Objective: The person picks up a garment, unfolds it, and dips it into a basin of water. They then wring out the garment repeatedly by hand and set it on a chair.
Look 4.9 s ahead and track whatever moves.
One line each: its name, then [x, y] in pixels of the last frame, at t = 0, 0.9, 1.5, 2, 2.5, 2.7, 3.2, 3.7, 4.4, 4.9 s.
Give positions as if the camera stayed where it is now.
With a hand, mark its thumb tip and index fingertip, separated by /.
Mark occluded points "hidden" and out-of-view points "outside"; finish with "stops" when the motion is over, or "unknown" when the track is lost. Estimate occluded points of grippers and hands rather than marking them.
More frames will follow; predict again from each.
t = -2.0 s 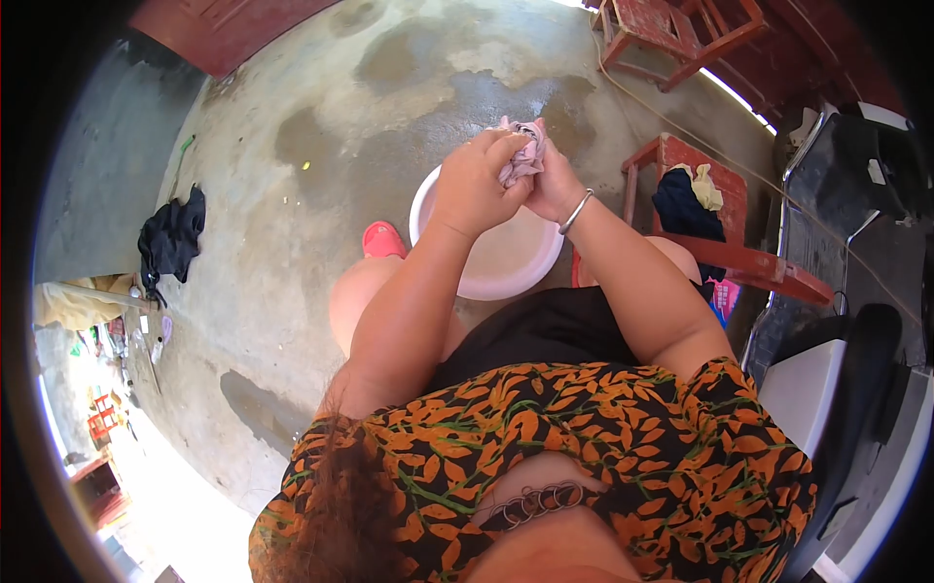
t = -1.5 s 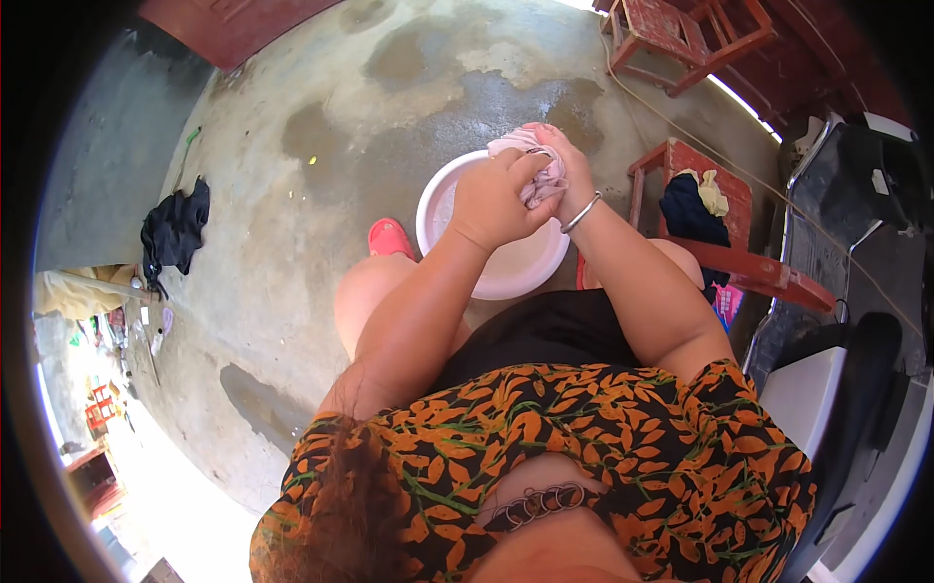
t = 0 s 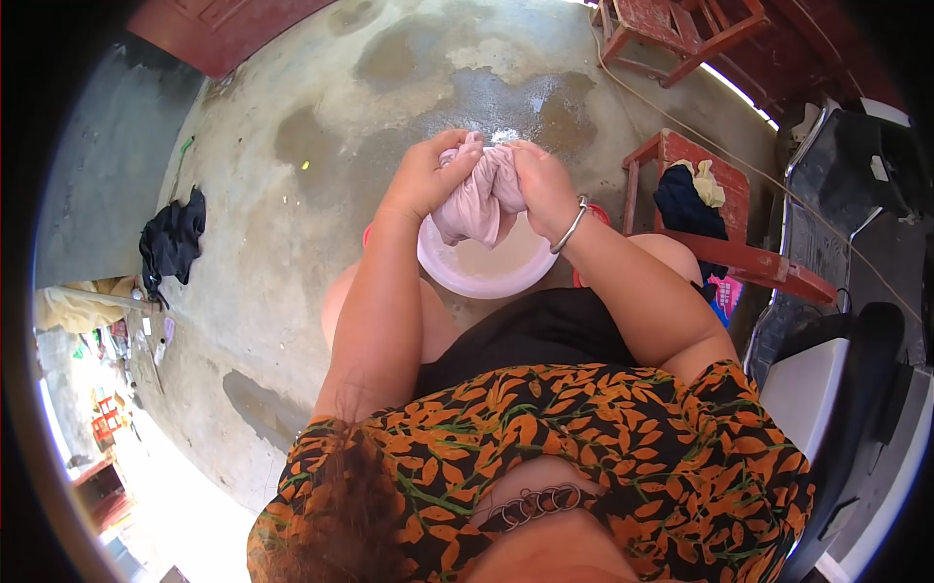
pale pink garment: [477, 192] [469, 228] [472, 225] [477, 219] [479, 220] [479, 212] [509, 193] [507, 196] [503, 201] [496, 202]
left hand: [476, 153]/[473, 139] [472, 180]/[471, 186] [473, 174]/[477, 186] [488, 164]/[485, 174] [507, 196]/[488, 172] [495, 190]/[477, 170] [519, 196]/[499, 177] [524, 191]/[497, 172] [509, 167]/[495, 166] [503, 168]/[489, 166]
right hand: [508, 148]/[489, 152] [475, 183]/[466, 193] [480, 176]/[474, 188] [500, 147]/[479, 166] [490, 156]/[468, 154] [484, 161]/[475, 141] [523, 128]/[491, 143] [508, 134]/[491, 158] [510, 135]/[493, 154] [504, 131]/[484, 153]

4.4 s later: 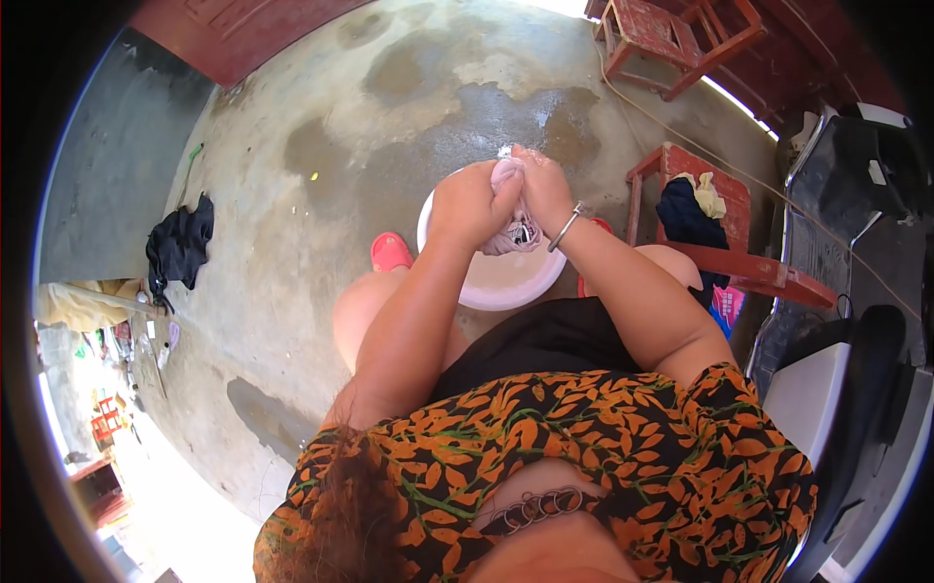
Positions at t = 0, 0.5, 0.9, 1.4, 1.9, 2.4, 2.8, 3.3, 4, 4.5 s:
pale pink garment: [512, 213] [505, 214] [530, 226] [526, 220] [518, 219] stops
left hand: [518, 180]/[504, 179] [512, 181]/[499, 179] [537, 214]/[521, 199] [527, 180]/[511, 179] [511, 165]/[497, 172] [510, 162]/[495, 174] [512, 161]/[497, 175] [518, 164]/[501, 182] [521, 170]/[503, 186] [518, 172]/[501, 188]
right hand: [518, 149]/[503, 168] [513, 146]/[494, 166] [503, 161]/[483, 193] [511, 164]/[499, 170] [508, 156]/[503, 163] [514, 155]/[502, 163] [512, 158]/[501, 165] [515, 163]/[502, 169] [513, 170]/[493, 176] [510, 172]/[491, 178]

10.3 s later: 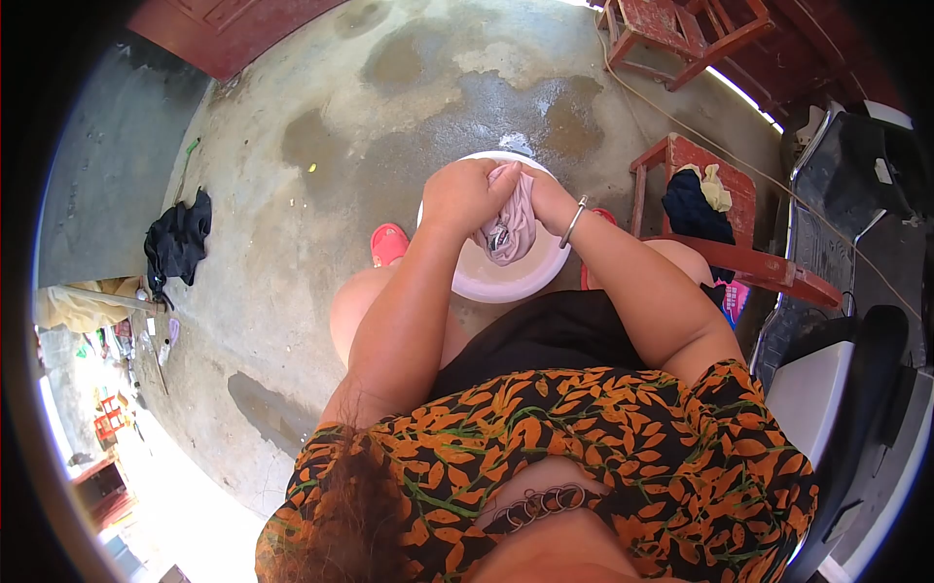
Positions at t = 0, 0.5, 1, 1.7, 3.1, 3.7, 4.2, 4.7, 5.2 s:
pale pink garment: [509, 217] [510, 217] [510, 217] [511, 217] [510, 210] [526, 229] [511, 220] stops
left hand: [515, 169]/[494, 184] [516, 170]/[497, 181] [515, 170]/[497, 181] [515, 170]/[496, 182] [489, 169]/[480, 176] [471, 204]/[457, 167] [505, 243]/[500, 199] [500, 219]/[483, 206] [494, 211]/[478, 204]
right hand: [510, 170]/[486, 175] [511, 172]/[487, 177] [510, 171]/[488, 178] [512, 169]/[489, 178] [507, 168]/[511, 181] [509, 190]/[517, 186] [488, 163]/[487, 165] [508, 196]/[508, 177] [515, 216]/[521, 198]

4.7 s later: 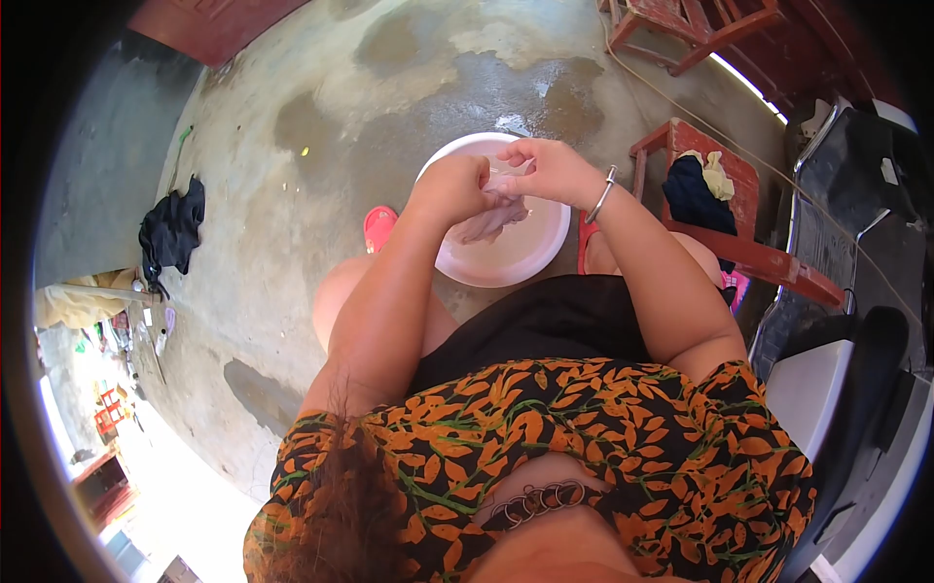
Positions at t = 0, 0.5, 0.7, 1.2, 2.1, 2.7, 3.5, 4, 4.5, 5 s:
pale pink garment: [495, 206] [498, 207] [496, 202] [488, 203] [481, 217] [495, 207] [478, 209] [486, 230] [482, 208] [470, 155]
left hand: [494, 205]/[476, 191] [487, 196]/[471, 188] [468, 186]/[469, 177] [455, 161]/[461, 154] [464, 193]/[457, 161] [483, 227]/[483, 191] [484, 245]/[481, 223] [473, 258]/[468, 241] [476, 234]/[469, 194] [472, 185]/[474, 162]
right hand: [502, 181]/[502, 160] [510, 201]/[516, 182] [516, 211]/[516, 188] [503, 203]/[504, 185] [508, 205]/[510, 175] [510, 228]/[503, 180] [512, 234]/[493, 203] [520, 234]/[510, 219] [487, 218]/[496, 211] [469, 157]/[460, 126]

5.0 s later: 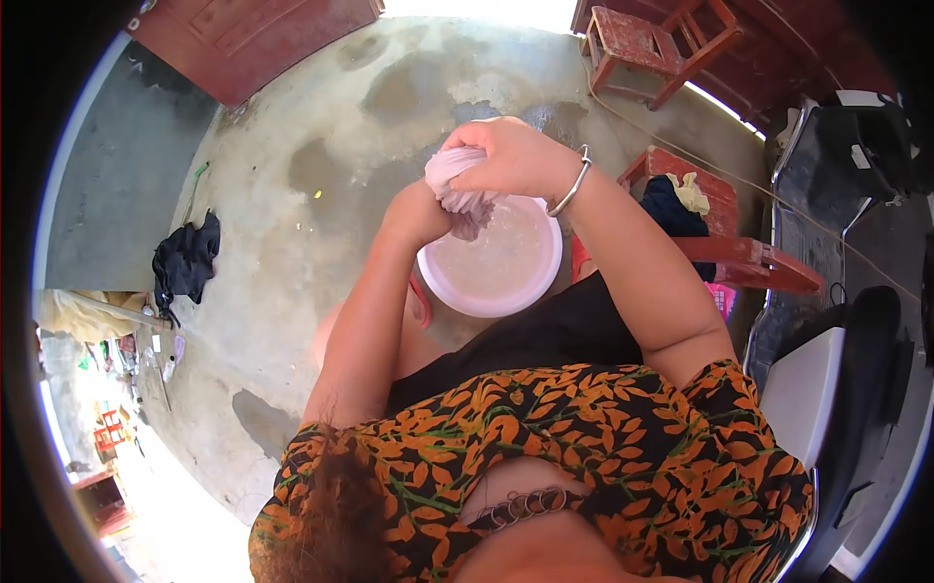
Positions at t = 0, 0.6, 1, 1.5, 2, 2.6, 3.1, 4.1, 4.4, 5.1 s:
pale pink garment: [461, 187] [491, 174] [478, 172] [494, 181] [502, 197] [494, 210] [488, 213] [476, 176] stops
left hand: [465, 215]/[466, 196] [474, 177]/[461, 171] [460, 170]/[453, 139] [496, 182]/[498, 134] [517, 177]/[503, 166] [501, 161]/[483, 166] [497, 164]/[482, 177] [482, 172]/[466, 157] [476, 179]/[466, 154] [484, 168]/[475, 152]
right hand: [458, 184]/[452, 161] [510, 140]/[491, 158] [494, 140]/[470, 148] [479, 154]/[463, 159] [490, 168]/[478, 167] [486, 176]/[477, 187] [484, 183]/[479, 189] [495, 152]/[482, 153] [492, 144]/[469, 152] [496, 155]/[483, 153]

